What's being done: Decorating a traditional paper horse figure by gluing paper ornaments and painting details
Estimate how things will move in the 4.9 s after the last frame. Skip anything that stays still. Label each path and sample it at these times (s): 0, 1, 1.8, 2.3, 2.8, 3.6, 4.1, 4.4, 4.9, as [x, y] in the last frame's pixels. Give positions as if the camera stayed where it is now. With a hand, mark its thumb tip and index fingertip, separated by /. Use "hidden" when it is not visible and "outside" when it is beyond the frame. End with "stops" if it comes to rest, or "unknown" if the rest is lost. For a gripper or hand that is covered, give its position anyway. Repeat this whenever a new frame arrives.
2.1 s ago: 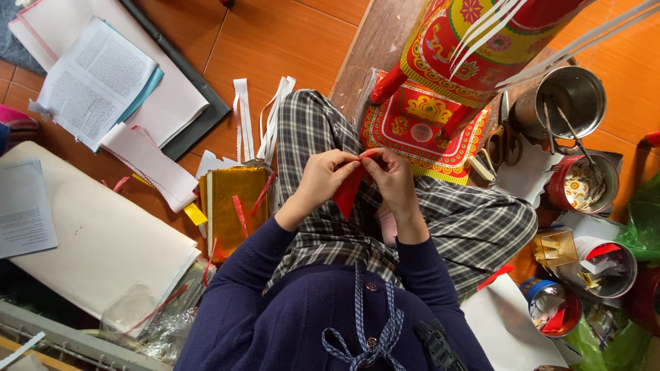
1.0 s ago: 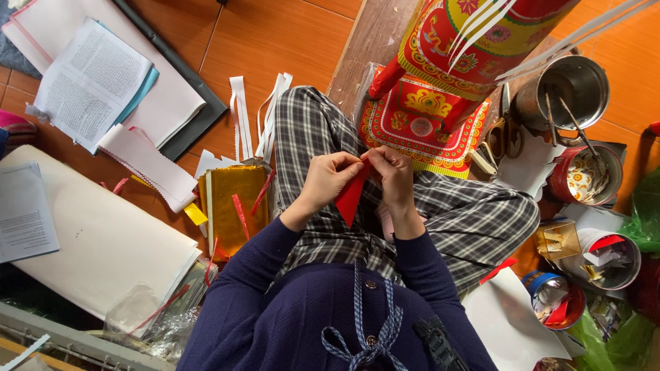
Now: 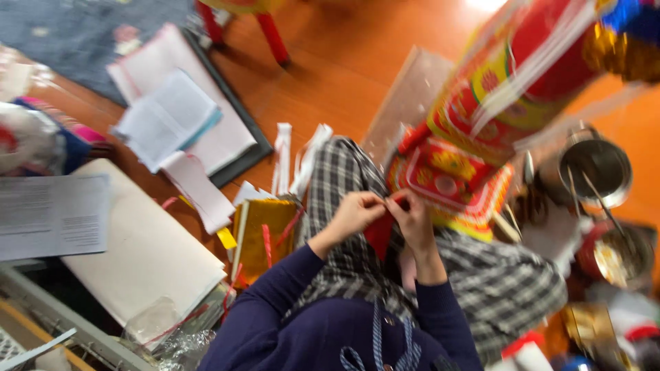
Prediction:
red paper piece folded into a cone: [379, 231] [399, 210] [372, 219] [366, 240] [383, 219] [386, 218] [394, 228] [385, 218] [384, 221]
left hand: [384, 209]/[388, 204] [373, 211]/[376, 216] [355, 226]/[374, 219] [381, 232]/[376, 243] [390, 214]/[383, 223] [392, 210]/[390, 224] [399, 219]/[396, 236] [390, 208]/[389, 217] [392, 211]/[392, 212]
right hand: [388, 200]/[391, 202] [425, 192]/[429, 197] [400, 212]/[396, 210] [394, 224]/[384, 224] [400, 198]/[397, 195] [405, 195]/[402, 194] [432, 201]/[431, 192] [392, 203]/[389, 200] [398, 202]/[399, 209]

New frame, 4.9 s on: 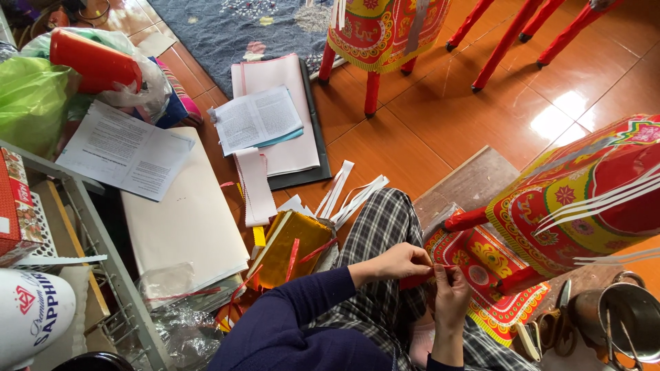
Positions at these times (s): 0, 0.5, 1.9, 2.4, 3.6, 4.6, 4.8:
red paper piece folded into a cone: [419, 277] [428, 284] [419, 283] [412, 261] [444, 276] [474, 312] [467, 307]
left hand: [431, 270]/[430, 272] [421, 280]/[421, 280] [423, 274]/[425, 271] [419, 250]/[419, 257] [433, 276]/[435, 266] [466, 313]/[472, 305] [471, 314]/[471, 308]
right hand: [439, 264]/[436, 272] [450, 268]/[447, 278] [450, 267]/[449, 272] [420, 273]/[423, 261] [443, 288]/[445, 300] [469, 312]/[478, 301] [464, 311]/[471, 305]

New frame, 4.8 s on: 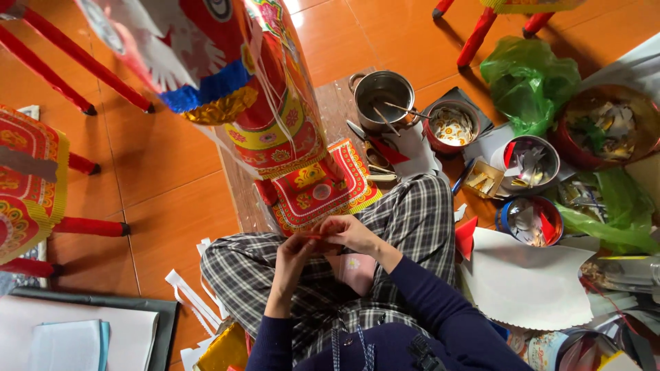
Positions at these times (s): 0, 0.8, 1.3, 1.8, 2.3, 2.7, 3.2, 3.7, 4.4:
red paper piece folded into a cone: [318, 239] [316, 253] [309, 264] [310, 260] [304, 261] [305, 239] [319, 211] [317, 212] [311, 208]
small cream stapler: [383, 173] [383, 173] [383, 173] [383, 173] [383, 173] [383, 173] [383, 173] [383, 173] [358, 174]
left hand: [322, 241]/[320, 235] [297, 257]/[301, 256] [299, 261]/[301, 256] [301, 258]/[302, 252] [306, 260]/[304, 243] [293, 246]/[291, 225] [312, 231]/[316, 235] [313, 223]/[316, 226] [304, 217]/[307, 220]
right hand: [322, 240]/[318, 234] [324, 242]/[321, 244] [315, 258]/[313, 256] [317, 261]/[315, 263] [310, 268]/[306, 264] [308, 254]/[303, 249] [315, 223]/[317, 217] [318, 210]/[319, 200] [349, 183]/[357, 174]

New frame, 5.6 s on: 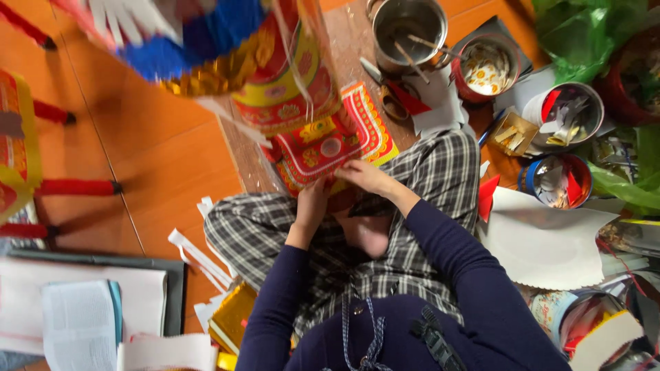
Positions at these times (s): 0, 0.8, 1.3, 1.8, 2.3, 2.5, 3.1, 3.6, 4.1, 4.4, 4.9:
red paper piece folded into a cone: [328, 179] [333, 157] stops
red paper piece folded into a cone: [409, 100] [354, 182] [333, 192] [333, 213] [327, 228] [320, 222] [330, 205] [331, 202] [324, 183] [340, 197] [345, 185]
small cream stapler: [339, 182] [346, 208] [361, 221] [359, 233] [357, 242] [356, 242] [350, 217] [349, 220] [336, 207] [345, 218] [365, 180]
left hand: [330, 186]/[329, 174] [343, 191]/[341, 170] [332, 205]/[329, 200] [317, 214]/[323, 210] [328, 222]/[325, 209] [326, 225]/[321, 207] [318, 219]/[317, 195] [325, 209]/[329, 211] [312, 203]/[314, 202] [320, 205]/[323, 199] [338, 186]/[339, 189]
right hand: [340, 172]/[338, 168] [355, 210]/[344, 198] [340, 196]/[342, 187] [347, 200]/[345, 199] [327, 231]/[328, 224] [327, 236]/[329, 228] [333, 224]/[328, 216] [326, 223]/[332, 210] [333, 208]/[329, 188] [326, 212]/[330, 209] [331, 212]/[332, 199]

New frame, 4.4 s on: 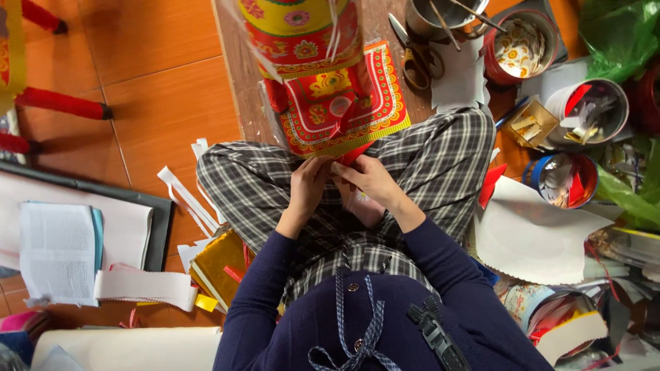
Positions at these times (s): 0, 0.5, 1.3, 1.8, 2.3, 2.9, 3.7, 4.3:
red paper piece folded into a cone: [351, 157] [357, 146] [340, 119] [341, 125] [354, 175] [357, 203] [369, 169] [360, 163]
small cream stapler: [351, 180] [377, 146] [409, 103] stops
left hand: [328, 162]/[333, 156] [348, 146]/[348, 150] [340, 135]/[342, 130] [331, 143]/[335, 135] [350, 177]/[355, 172] [356, 205]/[361, 203] [365, 178]/[370, 176] [357, 172]/[362, 171]
right hand: [334, 169]/[338, 168] [339, 171]/[341, 158] [404, 5]/outside [420, 27]/[426, 5] [364, 179]/[355, 170] [391, 204]/[393, 207] [522, 159]/[526, 124] [531, 148]/[535, 121]

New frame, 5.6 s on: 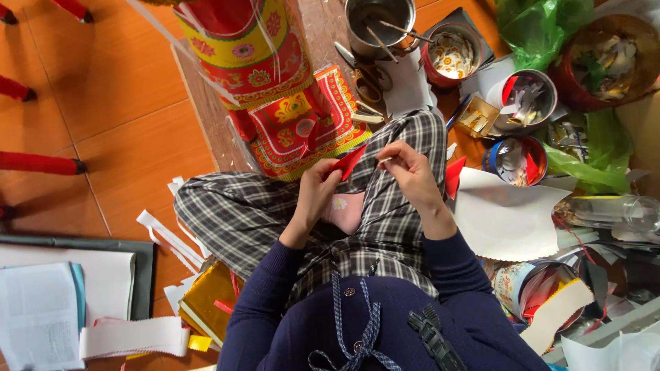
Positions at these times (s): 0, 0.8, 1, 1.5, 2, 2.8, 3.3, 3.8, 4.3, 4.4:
red paper piece folded into a cone: [349, 163] [332, 173] [336, 164] [333, 164] [327, 168] [305, 127] [294, 125] [317, 125] [316, 145] [311, 148]
small gold foil ornament: [384, 162] [362, 150] [357, 147] [337, 160] [330, 164] hidden hidden [318, 123] [317, 144] [311, 145]
left hand: [339, 173]/[347, 167] [333, 175]/[335, 172] [327, 170]/[332, 170] [327, 169]/[331, 173] [321, 173]/[324, 171] [315, 133]/[297, 116] [304, 144]/[300, 122] [307, 140]/[305, 116] [304, 163]/[304, 138] [298, 164]/[299, 138]
right hand: [380, 161]/[374, 155] [343, 160]/[326, 144] [352, 150]/[355, 124] [331, 165]/[343, 126] [334, 158]/[342, 126] [350, 62]/[349, 54] [337, 27]/[350, 4] [344, 100]/[343, 67] [331, 153]/[326, 112] [332, 160]/[323, 132]

